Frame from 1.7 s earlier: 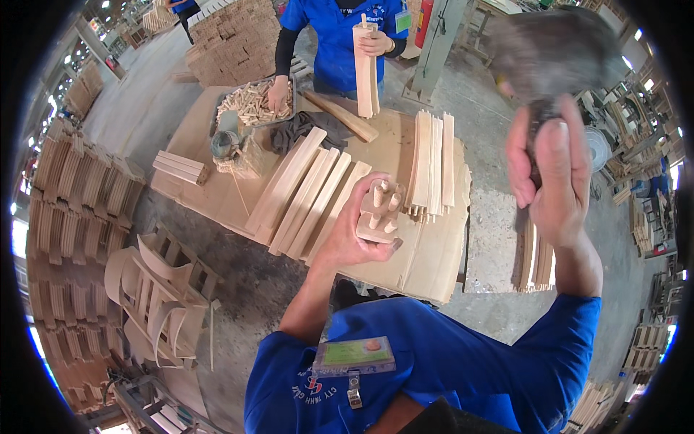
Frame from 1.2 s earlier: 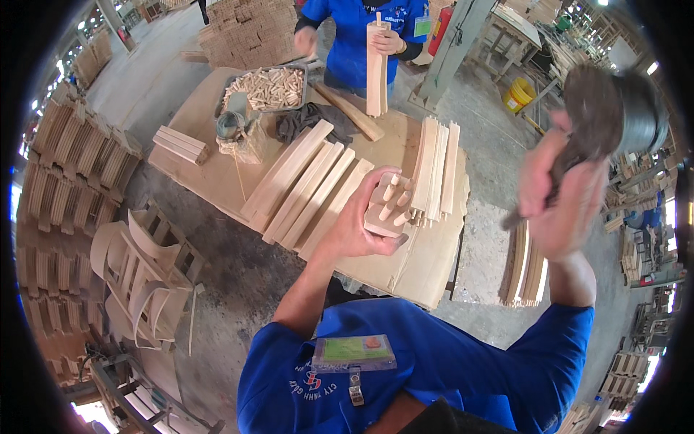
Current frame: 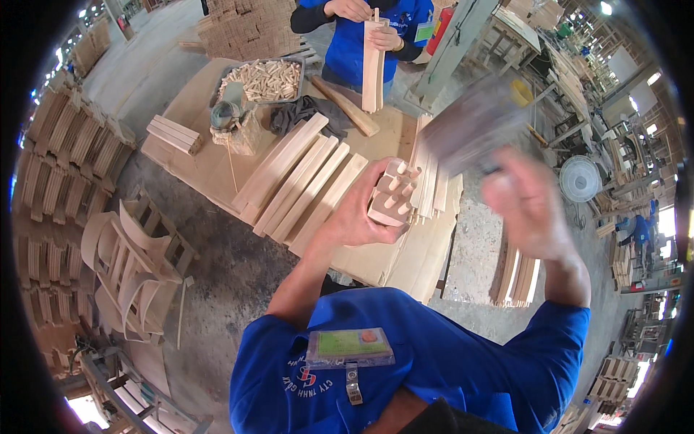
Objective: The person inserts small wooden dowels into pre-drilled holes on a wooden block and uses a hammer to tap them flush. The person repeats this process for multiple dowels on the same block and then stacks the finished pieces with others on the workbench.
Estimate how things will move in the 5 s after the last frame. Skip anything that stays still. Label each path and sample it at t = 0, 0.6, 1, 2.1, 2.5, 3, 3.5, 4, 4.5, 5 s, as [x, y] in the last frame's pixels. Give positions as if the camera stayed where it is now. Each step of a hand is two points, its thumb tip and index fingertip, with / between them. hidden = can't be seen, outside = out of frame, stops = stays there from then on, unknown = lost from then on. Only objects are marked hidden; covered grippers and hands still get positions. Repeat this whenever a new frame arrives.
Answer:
dark metal hammer: [479, 132] [577, 144] [564, 133] [456, 133] [451, 149] [468, 164] [490, 188] [517, 225] [617, 156] [554, 72]
bundle of curved wooden slats with dowels: [394, 195] [392, 192] [394, 191] [394, 196] [381, 191] [366, 170] [355, 177] [379, 188] [403, 184] [403, 188]
left hand: [401, 227]/[396, 164] [402, 224]/[395, 160] [403, 222]/[395, 160] [399, 226]/[394, 162] [408, 216]/[376, 162] [394, 182]/[350, 138] [380, 188]/[337, 149] [402, 194]/[360, 151] [423, 210]/[400, 165] [423, 213]/[398, 166]
right hand: [494, 186]/[489, 163] [513, 190]/[509, 180] [512, 180]/[503, 170] [468, 170]/[470, 172] [457, 174]/[448, 174] [467, 188]/[461, 194] [483, 210]/[474, 212] [505, 240]/[494, 241] [594, 183]/[591, 154] [524, 113]/[510, 104]

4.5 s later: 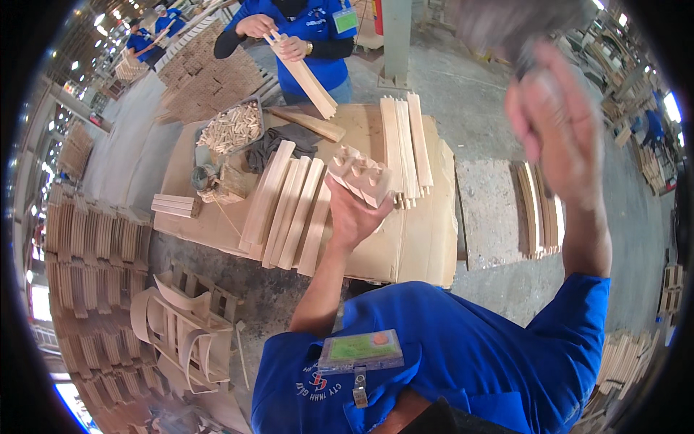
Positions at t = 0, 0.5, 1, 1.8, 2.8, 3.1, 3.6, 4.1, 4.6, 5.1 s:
dark metal hammer: [523, 33] [362, 1] [400, 58] [380, 149] [378, 227] [377, 232] [375, 240] stops
bundle of curved wooden slats with dowels: [360, 180] [357, 184] [363, 181] [363, 182] [285, 187] [335, 177] [502, 222] [526, 216] [524, 211] [523, 210]
left hand: [391, 196]/[349, 164] [390, 200]/[346, 165] [394, 195]/[351, 160] [390, 196]/[349, 160] [246, 167]/[270, 155] [287, 136]/[319, 136] [496, 182]/[491, 189] [520, 177]/[512, 184] [518, 183]/[510, 192] [520, 193]/[504, 195]
right hand: [521, 89]/[502, 54] [380, 63]/[377, 60] [401, 118]/[397, 107] [415, 156]/[417, 146] [383, 240]/[387, 237] [395, 238]/[388, 219] [496, 273]/[498, 270] [525, 252]/[521, 263] stops

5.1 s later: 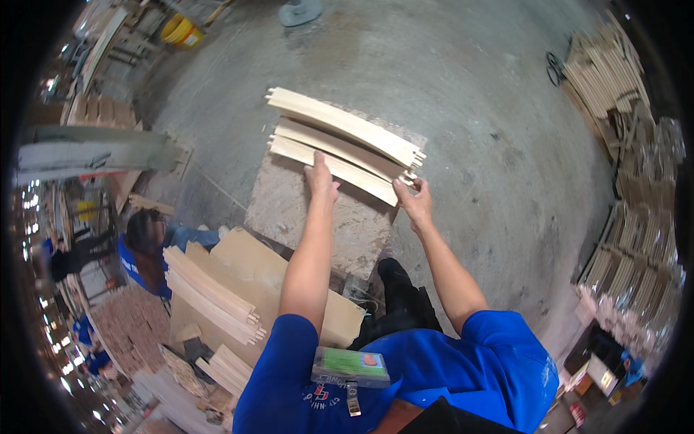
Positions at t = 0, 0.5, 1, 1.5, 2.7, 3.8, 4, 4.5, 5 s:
bundle of curved wooden slats with dowels: [336, 168] [341, 170] [339, 170] [330, 166] [278, 283] stops
bundle of curved drilled wooden slats: [231, 369] [231, 369] [231, 369] [231, 369] [247, 388] [246, 382] [244, 380] [249, 378] [255, 423]
left hand: [317, 149]/[315, 160] [321, 151]/[325, 157] [326, 154]/[315, 167] [329, 151]/[318, 159] [264, 386]/[254, 388] [277, 384]/[262, 392] [276, 381]/[265, 390] [260, 361]/[252, 371] [260, 415]/[248, 403]
right hand: [396, 180]/[412, 178] [407, 179]/[403, 172] [418, 179]/[418, 175] [410, 172]/[415, 172] [270, 381]/[269, 365] [255, 375]/[259, 360] [253, 373]/[258, 361] [261, 380]/[263, 373] [231, 372]/[234, 367]

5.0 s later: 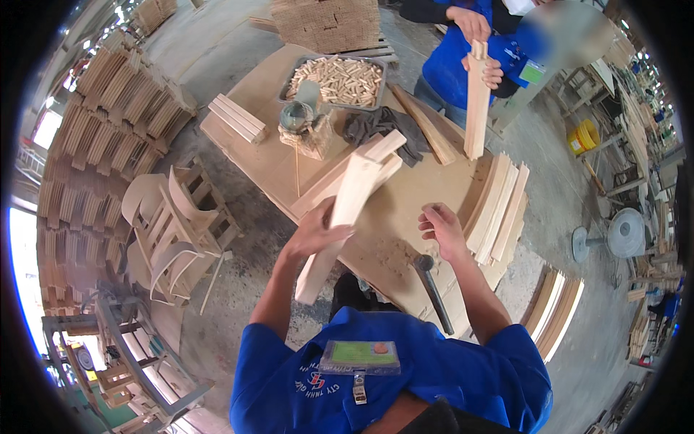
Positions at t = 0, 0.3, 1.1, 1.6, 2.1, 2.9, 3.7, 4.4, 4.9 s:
bundle of curved drilled wooden slats: [339, 222] [275, 256] [274, 261] [270, 284] [280, 290] [343, 298] [376, 312] [379, 309] [382, 313]
small wooden dowel: hidden hidden hidden hidden hidden [393, 269] [423, 282] [415, 285] [417, 289]
left hand: [351, 231]/[342, 199] [280, 255]/[287, 242] [297, 260]/[291, 242] [296, 276]/[287, 259] [305, 285]/[294, 260] [345, 326]/[346, 276] [368, 333]/[379, 286] stops
right hand: [425, 208]/[424, 211] [353, 127]/[355, 131] [344, 94]/[345, 81] [335, 87]/[338, 80] [377, 107]/[374, 107] [400, 276]/[395, 267] [429, 294]/[438, 294] [452, 302]/[446, 293] [446, 303]/[447, 299]

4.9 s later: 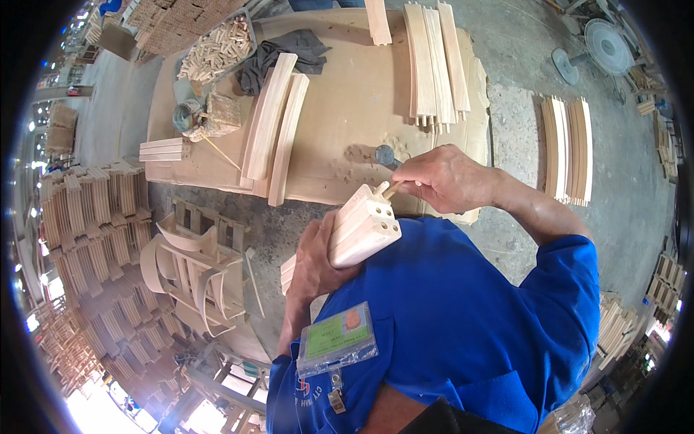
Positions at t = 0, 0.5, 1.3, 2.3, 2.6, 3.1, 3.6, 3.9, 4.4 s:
bundle of curved drilled wooden slats: [349, 235] [349, 235] [344, 224] [347, 203] [342, 219] [347, 227] [349, 225] [346, 221] [344, 218]
small wooden dowel: [381, 189] [384, 191] [367, 174] [371, 170] [372, 169] [372, 172] [373, 175] [368, 170] [359, 166]
small wooden dowel: [391, 191] [390, 196] [379, 173] hidden hidden hidden [385, 175] [381, 167] [373, 161]
small wooden dowel: hidden hidden [414, 152] [412, 155] [380, 182] [378, 197] [380, 187] [374, 179] [366, 174]
left hand: [356, 260]/[336, 211] [358, 260]/[341, 213] [356, 249]/[328, 205] [350, 234]/[330, 187] [358, 243]/[327, 198] [361, 251]/[335, 205] [363, 250]/[333, 206] [359, 246]/[331, 201] [358, 244]/[329, 200]
right hand: [411, 190]/[408, 185] [398, 194]/[403, 192] [413, 162]/[405, 160] [418, 158]/[417, 155] [397, 182]/[390, 174] [392, 196]/[391, 187] [395, 163]/[401, 156] [426, 142]/[424, 148] [402, 169]/[401, 169]

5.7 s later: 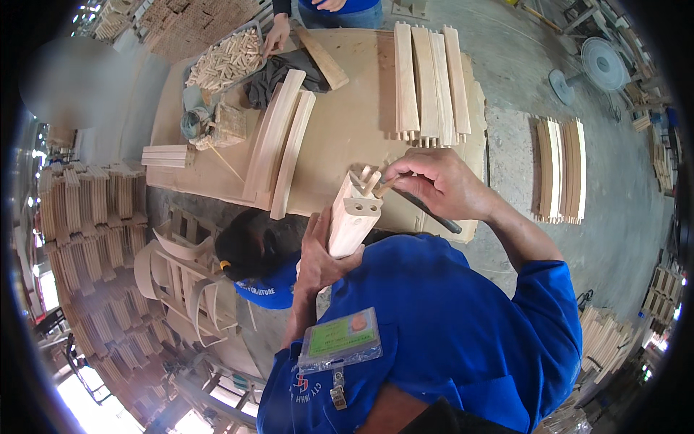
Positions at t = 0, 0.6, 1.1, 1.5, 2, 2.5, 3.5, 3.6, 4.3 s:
bundle of curved drilled wooden slats: [348, 224] [349, 239] [338, 251] [334, 254] [335, 249] [334, 251] [316, 259] [312, 259] [311, 255]
small wooden dowel: [365, 173] [363, 181] [361, 187] [350, 194] [345, 196] hidden hidden hidden hidden
small wooden dowel: [375, 178] [392, 181] [371, 185] [360, 191] [356, 190] hidden hidden hidden hidden
small wooden dowel: [370, 186] [392, 191] [371, 196] [359, 199] [352, 201] hidden hidden hidden hidden
small wooden dowel: [385, 187] [388, 203] [381, 199] [370, 202] [363, 202] hidden hidden hidden hidden
small wooden dowel: hidden hidden hidden hidden [360, 214] [334, 223] hidden hidden hidden
left hand: [356, 248]/[338, 206] [363, 259]/[334, 218] [356, 268]/[324, 228] [353, 269]/[324, 234] [351, 268]/[320, 235] [353, 268]/[324, 234] [333, 264]/[304, 243] [330, 262]/[302, 241] [318, 253]/[298, 233]
right hand: [398, 183]/[392, 178] [395, 198]/[396, 190] [395, 183]/[391, 178] [403, 196]/[397, 190] [361, 203]/[356, 190] [342, 219]/[333, 216] [227, 104]/[233, 104] [224, 98]/[229, 99] [235, 61]/[242, 63]

